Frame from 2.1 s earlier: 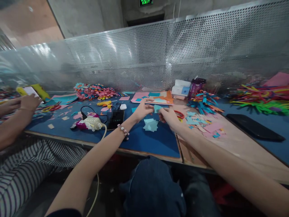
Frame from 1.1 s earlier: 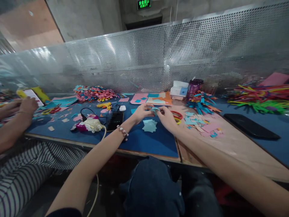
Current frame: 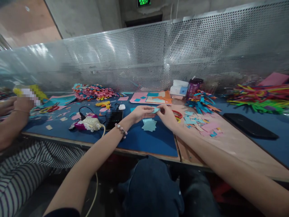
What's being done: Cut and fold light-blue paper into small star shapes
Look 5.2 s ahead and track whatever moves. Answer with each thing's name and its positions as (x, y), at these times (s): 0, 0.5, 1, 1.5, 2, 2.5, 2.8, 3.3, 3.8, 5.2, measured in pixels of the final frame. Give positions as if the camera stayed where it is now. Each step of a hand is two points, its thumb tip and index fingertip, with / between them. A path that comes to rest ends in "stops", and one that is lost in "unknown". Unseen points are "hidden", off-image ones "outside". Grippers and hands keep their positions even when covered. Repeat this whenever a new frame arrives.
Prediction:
right hand: (157, 110)/(157, 109) (155, 109)/(159, 110) (159, 108)/(158, 108) (158, 109)/(158, 110) (157, 111)/(155, 109) (156, 114)/(153, 110) (154, 115)/(152, 109) (156, 114)/(152, 111) (158, 109)/(157, 111) (154, 110)/(156, 112)

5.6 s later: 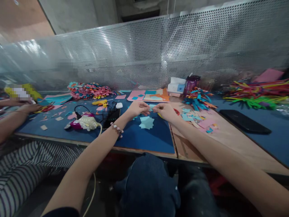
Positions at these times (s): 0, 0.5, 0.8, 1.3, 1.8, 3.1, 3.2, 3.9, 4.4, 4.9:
left hand: (151, 109)/(149, 109) (151, 108)/(149, 109) (150, 106)/(148, 107) (151, 107)/(150, 108) (149, 106)/(149, 106) (149, 103)/(148, 104) (149, 103)/(148, 104) (150, 104)/(149, 105) (150, 105)/(150, 107) (151, 107)/(150, 108)
right hand: (151, 108)/(154, 111) (151, 109)/(150, 108) (152, 109)/(150, 107) (153, 107)/(153, 108) (153, 107)/(151, 107) (154, 108)/(151, 104) (156, 105)/(153, 103) (153, 105)/(152, 109) (152, 106)/(152, 110) (153, 106)/(155, 111)

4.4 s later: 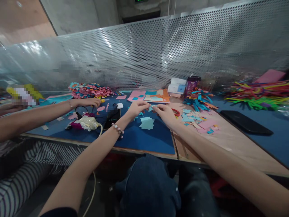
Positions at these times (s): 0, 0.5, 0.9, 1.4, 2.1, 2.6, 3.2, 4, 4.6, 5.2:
small light-blue paper piece: (151, 108) (152, 109) (152, 109) (153, 110) (154, 112) (155, 113) (152, 109) stops
left hand: (151, 105)/(150, 107) (151, 107)/(150, 109) (151, 108)/(151, 108) (152, 109)/(151, 110) (153, 113)/(152, 114) (153, 116)/(153, 117) (151, 112)/(150, 115) (150, 111)/(150, 114) stops
right hand: (153, 106)/(153, 111) (153, 107)/(156, 112) (154, 107)/(156, 112) (154, 107)/(157, 112) (154, 110)/(158, 114) (154, 112)/(156, 115) (153, 112)/(152, 109) (154, 112)/(152, 112) (156, 111)/(153, 111) (154, 109)/(154, 109)

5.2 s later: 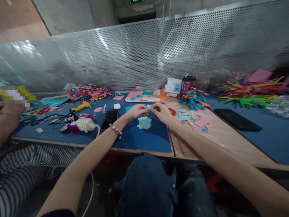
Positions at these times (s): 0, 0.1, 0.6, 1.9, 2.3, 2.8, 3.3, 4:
right hand: (150, 108)/(151, 109) (150, 108)/(152, 108) (153, 108)/(153, 108) (153, 109)/(156, 112) (153, 109)/(157, 113) (154, 107)/(154, 110) (153, 108)/(152, 111) (153, 108)/(152, 110)

